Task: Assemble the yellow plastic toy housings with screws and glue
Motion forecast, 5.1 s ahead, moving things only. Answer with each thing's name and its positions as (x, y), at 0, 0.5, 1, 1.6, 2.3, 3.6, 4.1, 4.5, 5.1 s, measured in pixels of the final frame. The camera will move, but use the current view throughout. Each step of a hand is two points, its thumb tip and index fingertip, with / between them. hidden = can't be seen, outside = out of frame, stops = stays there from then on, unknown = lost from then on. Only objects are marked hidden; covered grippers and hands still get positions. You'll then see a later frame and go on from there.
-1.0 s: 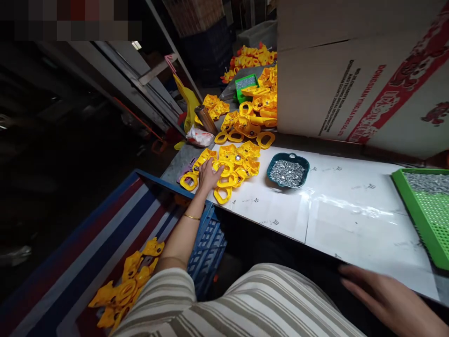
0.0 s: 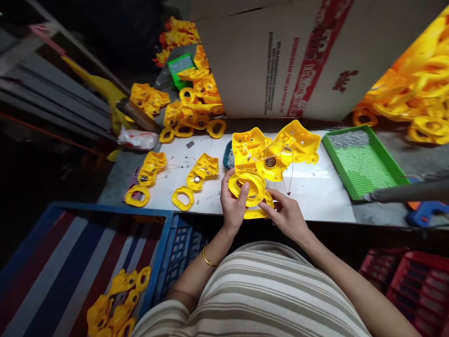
yellow toy housing with ring handle: (274, 161) (323, 187) (315, 184) (318, 193) (320, 193) (329, 189) (325, 192) (320, 190) (320, 188)
yellow toy housing with ring handle: (250, 168) (295, 179) (285, 192) (270, 179) stops
left hand: (247, 185)/(232, 171) (288, 190)/(279, 179) (282, 202)/(273, 188) (294, 195)/(300, 189) (313, 190)/(311, 196) (320, 186)/(316, 187) (327, 185)/(322, 185) (318, 166)/(313, 163) (315, 196)/(315, 172)
right hand: (259, 204)/(259, 193) (306, 215)/(297, 204) (301, 194)/(297, 202) (336, 211)/(330, 209) (332, 213)/(326, 211) (335, 196)/(329, 190) (321, 204)/(319, 201) (320, 195)/(321, 193) (319, 193)/(319, 192)

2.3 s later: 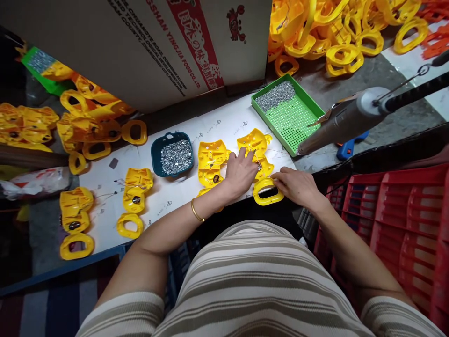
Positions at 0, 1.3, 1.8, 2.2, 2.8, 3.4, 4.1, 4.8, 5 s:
left hand: (253, 166)/(254, 173) (253, 162)/(253, 163) (263, 157)/(260, 158) (248, 141)/(245, 139) (256, 172)/(248, 149) (251, 173)/(247, 155) (248, 173)/(248, 154) (259, 180)/(265, 169) (259, 174)/(261, 174)
right hand: (275, 182)/(273, 180) (266, 168)/(262, 162) (261, 179)/(261, 175) (261, 169)/(263, 166) (261, 167)/(262, 164) (258, 171)/(255, 168) (296, 173)/(292, 168) (268, 182)/(267, 183) (267, 179)/(263, 176)

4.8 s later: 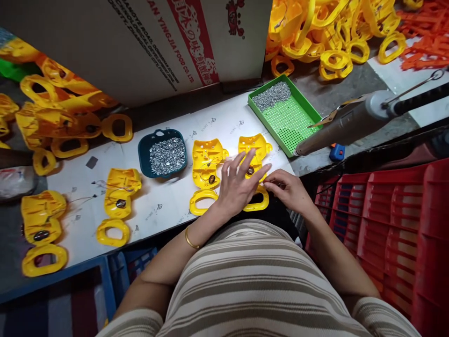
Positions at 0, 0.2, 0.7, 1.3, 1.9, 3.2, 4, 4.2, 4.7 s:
yellow toy housing with ring handle: (253, 168) (252, 169) (252, 169) (249, 169) (249, 170) (252, 157) stops
yellow toy housing with ring handle: (206, 175) (206, 175) (206, 175) (206, 175) (206, 175) (202, 178) (212, 179) stops
left hand: (257, 181)/(263, 170) (258, 175)/(258, 174) (254, 173)/(256, 166) (249, 195)/(243, 191) (249, 195)/(244, 191) (200, 178)/(204, 180) (210, 194)/(198, 175) (213, 196)/(195, 175) (215, 192)/(198, 173)
right hand: (266, 183)/(264, 184) (265, 180)/(261, 177) (264, 173)/(261, 171) (254, 180)/(252, 179) (259, 193)/(252, 182) (212, 192)/(207, 182) (216, 184)/(215, 179) (216, 185)/(216, 181) (217, 187)/(220, 184)

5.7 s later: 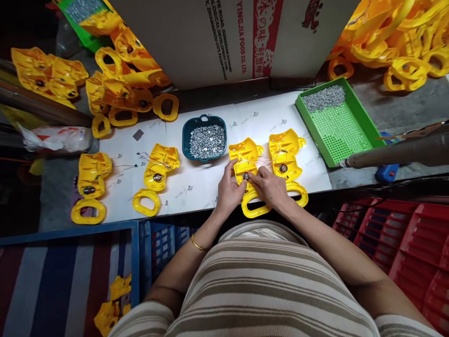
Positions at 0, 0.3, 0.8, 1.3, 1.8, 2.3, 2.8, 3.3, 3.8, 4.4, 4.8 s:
left hand: (244, 182)/(236, 161) (244, 174)/(236, 157) (264, 160)/(262, 163) (247, 159)/(246, 157) (255, 178)/(252, 176) (244, 194)/(236, 189) (252, 200)/(247, 195) (252, 200)/(247, 196) (246, 175)/(246, 156) (245, 162)/(247, 162) (229, 161)/(233, 145)
right hand: (251, 181)/(248, 176) (271, 173)/(266, 168) (296, 163)/(290, 157) (269, 169)/(263, 163) (254, 175)/(257, 175) (256, 182)/(255, 181) (253, 187)/(250, 187) (262, 201)/(251, 190) (262, 199)/(253, 191) (248, 168)/(249, 167) (260, 159)/(259, 160)

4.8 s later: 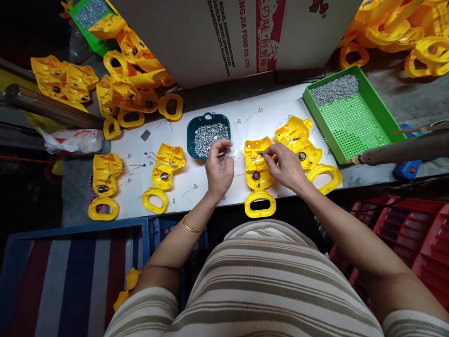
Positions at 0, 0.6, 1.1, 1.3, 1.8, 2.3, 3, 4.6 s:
grey hanging electric screwdriver: (410, 149) (410, 149) (410, 149) (410, 149) (410, 149) outside outside (340, 119)
left hand: (233, 159)/(237, 143) (263, 155)/(266, 150) (263, 157)/(266, 154) (264, 157)/(266, 155) (263, 157)/(264, 155) (261, 153)/(262, 153) (262, 154)/(263, 153) (264, 158)/(265, 158)
right hand: (265, 157)/(264, 158) (269, 153)/(267, 151) (288, 163)/(282, 160) (303, 168)/(296, 164) outside outside outside (282, 133)/(282, 122)

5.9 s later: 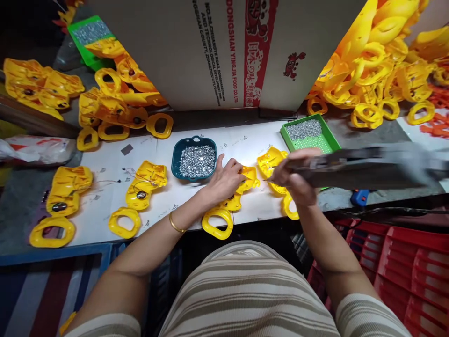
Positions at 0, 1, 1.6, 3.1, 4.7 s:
yellow toy housing with ring handle: (279, 180) (282, 189) (278, 188) stops
grey hanging electric screwdriver: (351, 168) hidden outside (444, 171) (331, 147)
left hand: (240, 179)/(244, 181) (282, 169)/(285, 168) (281, 174)/(283, 167) (284, 172)/(283, 170) (283, 169)/(281, 166)

